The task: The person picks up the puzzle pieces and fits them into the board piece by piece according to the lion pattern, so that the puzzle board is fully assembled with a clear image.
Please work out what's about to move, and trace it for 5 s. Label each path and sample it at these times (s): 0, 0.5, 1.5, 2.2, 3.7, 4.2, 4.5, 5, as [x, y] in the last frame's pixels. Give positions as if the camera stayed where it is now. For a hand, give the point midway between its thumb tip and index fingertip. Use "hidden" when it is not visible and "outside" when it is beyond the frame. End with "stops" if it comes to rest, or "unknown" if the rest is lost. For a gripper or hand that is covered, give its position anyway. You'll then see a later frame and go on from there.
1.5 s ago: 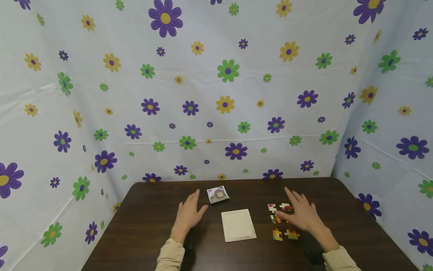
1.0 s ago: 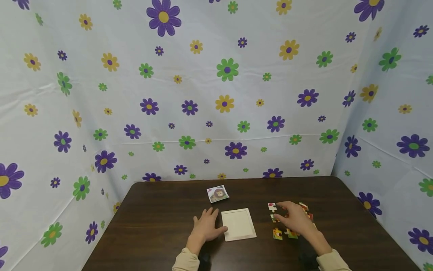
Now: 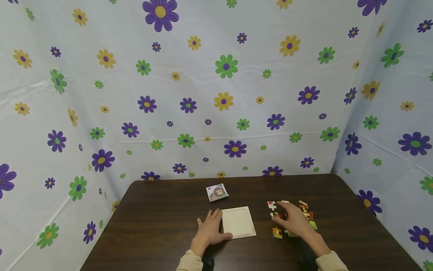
white puzzle piece with pink mark: [272, 205] [272, 205] [272, 204] [267, 202] [226, 214] stops
right hand: [276, 212] [278, 212] [272, 208] [269, 202] [228, 214] [228, 217] stops

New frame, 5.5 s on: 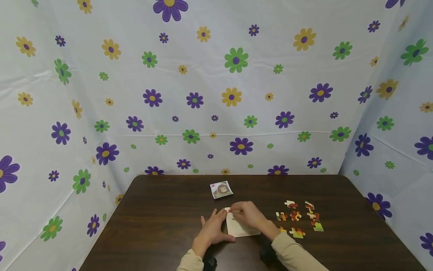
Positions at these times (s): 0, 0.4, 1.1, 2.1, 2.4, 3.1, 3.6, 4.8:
white puzzle piece with red-brown mane: [292, 205] [292, 205] [292, 205] [291, 203] [292, 203] [262, 198] [246, 204] [240, 212]
right hand: [232, 213] [261, 197] [287, 201] [292, 207] [292, 206] [265, 199] [248, 204] [241, 212]

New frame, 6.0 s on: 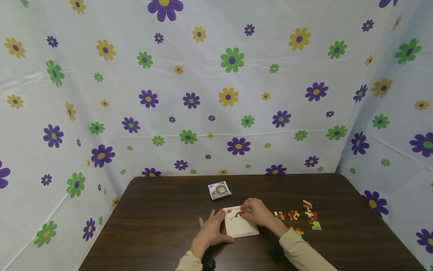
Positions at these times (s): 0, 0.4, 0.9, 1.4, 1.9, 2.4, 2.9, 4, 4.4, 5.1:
puzzle piece with dark corner and mane: [307, 205] [307, 205] [307, 205] [307, 205] [307, 205] [307, 205] [307, 205] [305, 202] [302, 201] [293, 198]
right hand: [241, 215] [241, 215] [240, 216] [239, 216] [241, 205] [281, 199] [310, 205] [312, 207] [311, 206] [300, 205]

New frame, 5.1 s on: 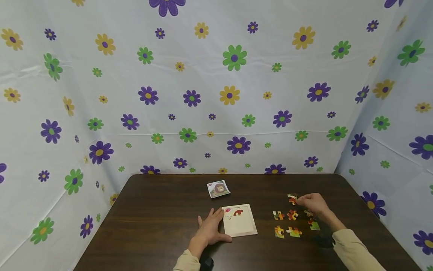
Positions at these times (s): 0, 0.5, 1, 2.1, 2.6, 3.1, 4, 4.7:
puzzle piece with dark corner and mane: [292, 199] [265, 199] [248, 210] [245, 212] stops
right hand: [299, 205] [271, 205] [253, 213] [250, 215] [250, 213] [244, 214] stops

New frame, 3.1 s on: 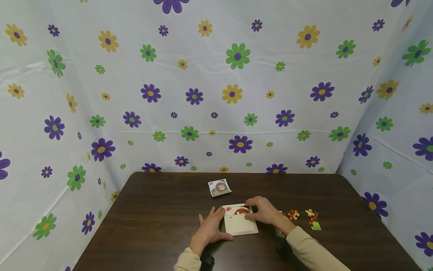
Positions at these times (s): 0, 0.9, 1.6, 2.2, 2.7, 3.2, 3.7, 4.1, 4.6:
white, green and orange puzzle piece: [280, 215] [280, 215] [280, 215] [280, 215] [280, 215] [279, 214] [279, 215] [279, 213] [273, 208]
right hand: [245, 213] [243, 213] [243, 213] [257, 203] [271, 206] [280, 217] [281, 218] [281, 215] [274, 207]

